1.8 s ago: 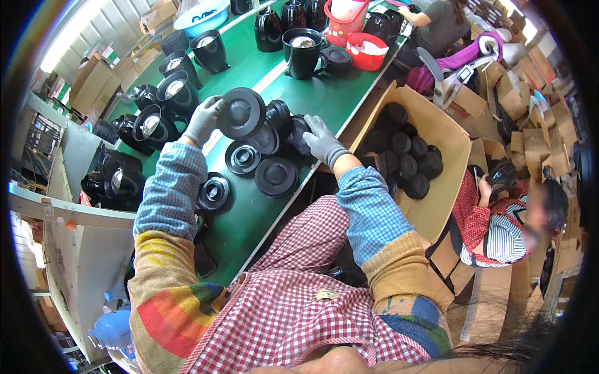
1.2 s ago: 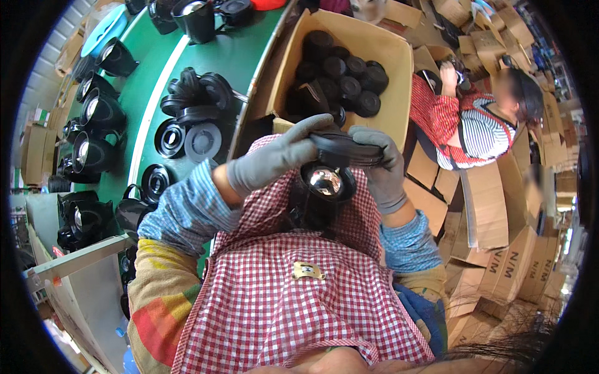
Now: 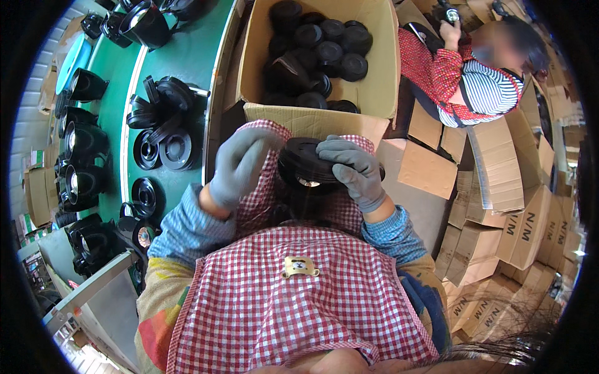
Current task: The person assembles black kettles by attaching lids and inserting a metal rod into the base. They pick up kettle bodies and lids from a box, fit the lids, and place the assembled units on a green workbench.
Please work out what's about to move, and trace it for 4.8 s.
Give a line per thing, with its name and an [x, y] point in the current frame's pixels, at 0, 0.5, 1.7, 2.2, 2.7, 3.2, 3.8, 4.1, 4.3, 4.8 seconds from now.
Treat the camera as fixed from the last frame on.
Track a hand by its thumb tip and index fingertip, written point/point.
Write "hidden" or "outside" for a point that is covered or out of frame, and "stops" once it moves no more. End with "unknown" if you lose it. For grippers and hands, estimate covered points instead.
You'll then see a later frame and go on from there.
round black plastic lid: [310, 159] [309, 172] [324, 176] [312, 168] [309, 173] stops
metal T-handle wrench: [199, 92] [199, 92] [199, 92] [199, 92] [199, 92] [199, 92] [199, 92] [199, 92] [199, 92] [187, 86]
round black plastic lid: hidden hidden hidden hidden hidden hidden hidden hidden [139, 101] [127, 122]
round black plastic lid: hidden hidden hidden hidden hidden hidden hidden hidden [167, 110] [150, 91]
left hand: [273, 155]/[287, 147] [295, 147]/[312, 153] [320, 187]/[312, 122] [313, 174]/[305, 118] [315, 145]/[318, 138] [337, 151]/[335, 144] [332, 145]/[329, 141] [188, 89]/[186, 63] [161, 120]/[156, 92] [165, 132]/[162, 112]
right hand: [338, 173]/[324, 157] [327, 173]/[330, 175] [328, 175]/[323, 141] [327, 192]/[317, 154] [317, 201]/[298, 142] [287, 213]/[257, 184] [288, 200]/[263, 167] [332, 92]/[324, 76] [270, 97]/[266, 79] [205, 88]/[204, 83]

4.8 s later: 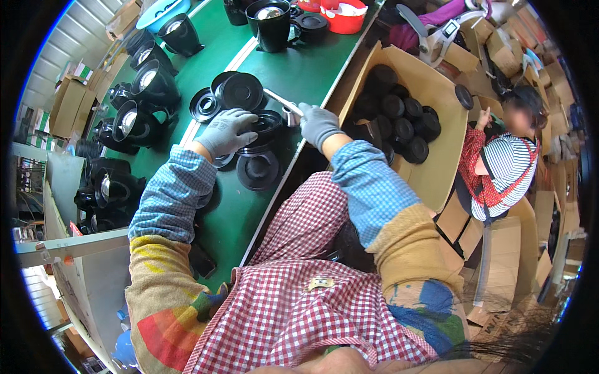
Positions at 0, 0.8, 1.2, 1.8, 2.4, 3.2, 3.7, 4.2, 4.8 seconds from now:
round black plastic lid: [378, 236] [381, 241] [384, 242] [378, 248] [355, 233] [366, 223] [378, 217] [372, 222] [348, 157]
glossy black kettle body: [350, 247] [350, 247] [350, 247] [350, 247] [350, 247] [350, 247] [350, 247] [365, 247] [357, 199]
metal T-handle wrench: [289, 108] [397, 224] [396, 223] [392, 229] [380, 214] [394, 210] [405, 216] [442, 184] [439, 210]
left hand: [251, 138]/[254, 118] [370, 212]/[384, 199] [372, 239]/[375, 222] [384, 228]/[372, 222] [388, 197]/[376, 199] [418, 275]/[415, 262] [390, 271]/[376, 258] [322, 250]/[332, 248] [317, 228]/[317, 212]
right hand: [303, 118]/[303, 112] [417, 236]/[412, 219] [407, 219]/[398, 206] [397, 230]/[383, 218] [398, 274]/[377, 218] [414, 186]/[378, 174] [405, 221]/[402, 219] [437, 198]/[428, 198] [434, 221]/[427, 217]

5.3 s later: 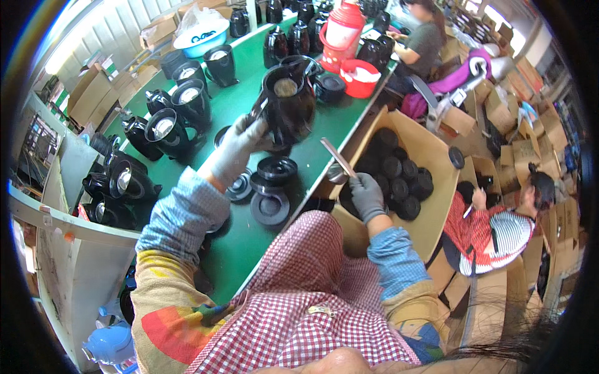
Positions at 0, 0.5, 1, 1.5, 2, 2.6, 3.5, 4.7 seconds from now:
glossy black kettle body: [287, 103] [251, 59] [260, 61] stops
metal T-handle wrench: [342, 164] [312, 142] stops
glossy black kettle body: [221, 65] [221, 65] [225, 59] [217, 39] [350, 183] [346, 305] [340, 303] [340, 303]
round black plastic lid: [277, 168] [277, 168] [277, 168] [277, 168] [277, 168] [277, 168] [366, 217] [353, 290]
left hand: [263, 122]/[267, 123] [253, 61]/[251, 66] [226, 60]/[218, 49] [220, 51]/[218, 39] [338, 207]/[346, 184] [334, 330]/[337, 316] [342, 238]/[349, 231] [348, 276]/[355, 278]
right hand: [352, 177]/[354, 178] [324, 158]/[329, 150] [382, 235]/[380, 232] [392, 262]/[391, 257] [394, 233]/[399, 208] [358, 285]/[344, 269] [398, 227]/[388, 210] [360, 287]/[368, 292]

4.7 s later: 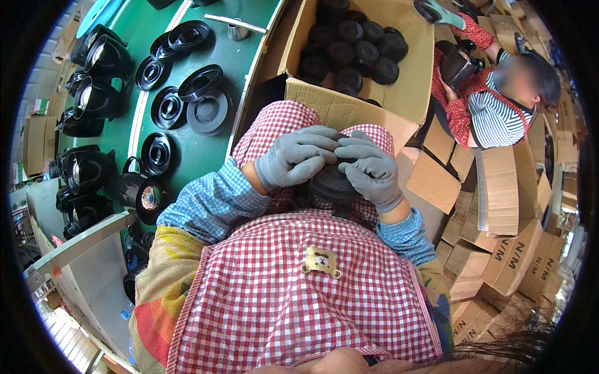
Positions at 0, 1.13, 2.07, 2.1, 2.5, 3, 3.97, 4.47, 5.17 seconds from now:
round black plastic lid: [335, 175] [342, 172] [336, 170] [334, 174] [327, 169] [330, 170] [338, 174] [339, 175] [341, 155]
left hand: [319, 158]/[331, 158] [326, 179]/[336, 165] [330, 143]/[345, 127] [335, 142]/[347, 128] [361, 141]/[363, 133] [372, 139]/[366, 131] [353, 153]/[363, 148] [345, 167]/[361, 164] [225, 29]/[225, 26]
right hand: [342, 170]/[355, 174] [348, 159]/[339, 139] [342, 184]/[345, 132] [336, 189]/[333, 140] [338, 207]/[316, 161] [318, 212]/[295, 173] [337, 190]/[321, 156] [338, 208]/[310, 178] [371, 132]/[373, 103]

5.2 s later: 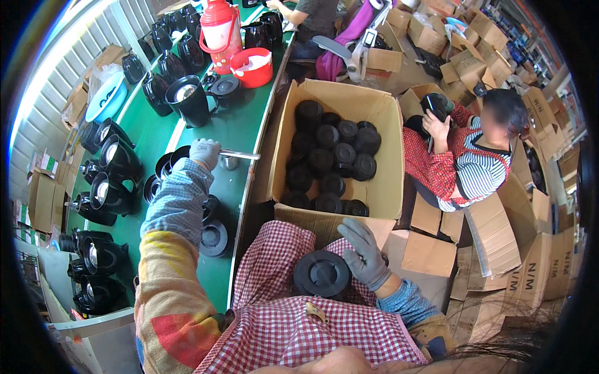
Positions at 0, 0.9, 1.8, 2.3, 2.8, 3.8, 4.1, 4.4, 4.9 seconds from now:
metal T-handle wrench: [230, 155] [334, 274] [327, 270] [327, 261] [326, 265] [331, 260] [333, 268] [338, 259] [370, 219]
glossy black kettle body: [318, 291] [318, 291] [318, 291] [318, 291] [318, 291] [318, 291] [318, 291] [318, 291] [306, 273]
round black plastic lid: [322, 274] [329, 291] [322, 285] [317, 280] [313, 275] [332, 281] [322, 289] [325, 275] [304, 241]
left hand: [218, 155]/[218, 150] [318, 277]/[320, 262] [314, 269]/[324, 260] [342, 241]/[342, 238] [360, 316]/[359, 303] [330, 281]/[321, 260] [310, 273]/[326, 259] [317, 251]/[325, 238] [277, 295]/[282, 288]
right hand: [344, 251]/[344, 226] [351, 273]/[337, 255] [339, 291]/[338, 264] [314, 315]/[296, 265] [368, 242]/[310, 232] [329, 276]/[335, 249] [338, 281]/[345, 254] [354, 265]/[353, 244] [382, 229]/[379, 219]

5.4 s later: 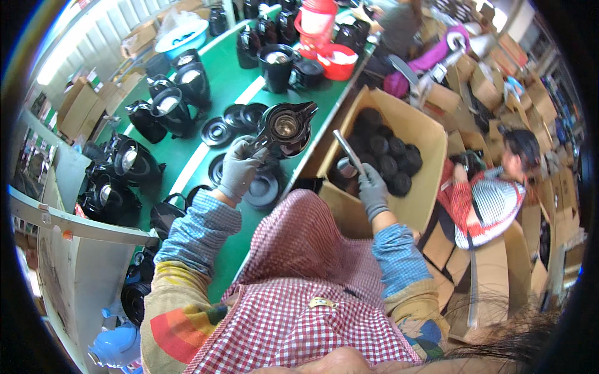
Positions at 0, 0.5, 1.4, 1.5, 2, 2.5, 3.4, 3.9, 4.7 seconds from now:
metal T-handle wrench: [351, 158] [292, 124] stops
glossy black kettle body: [285, 130] [227, 63] [226, 56] stops
glossy black kettle body: [193, 83] [193, 83] [194, 80] [194, 80] [317, 142] [344, 261] [349, 261] [345, 259] [256, 207]
round black plastic lid: [260, 162] [260, 162] [260, 162] [260, 162] [260, 162] [260, 162] [358, 201] [400, 231] [285, 158]
left hand: [266, 150]/[262, 144] [224, 71]/[223, 76] [197, 84]/[195, 76] [195, 81]/[197, 75] [292, 168]/[297, 158] [335, 292]/[343, 281] [337, 228]/[348, 224] [316, 272]/[325, 259] [210, 211]/[230, 202]
right hand: [362, 174]/[365, 165] [309, 139]/[318, 132] [335, 129]/[330, 128] [348, 132]/[341, 131] [383, 184]/[382, 165] [361, 254]/[358, 238] [383, 226]/[383, 205] [412, 243]/[423, 229] [296, 163]/[304, 152]

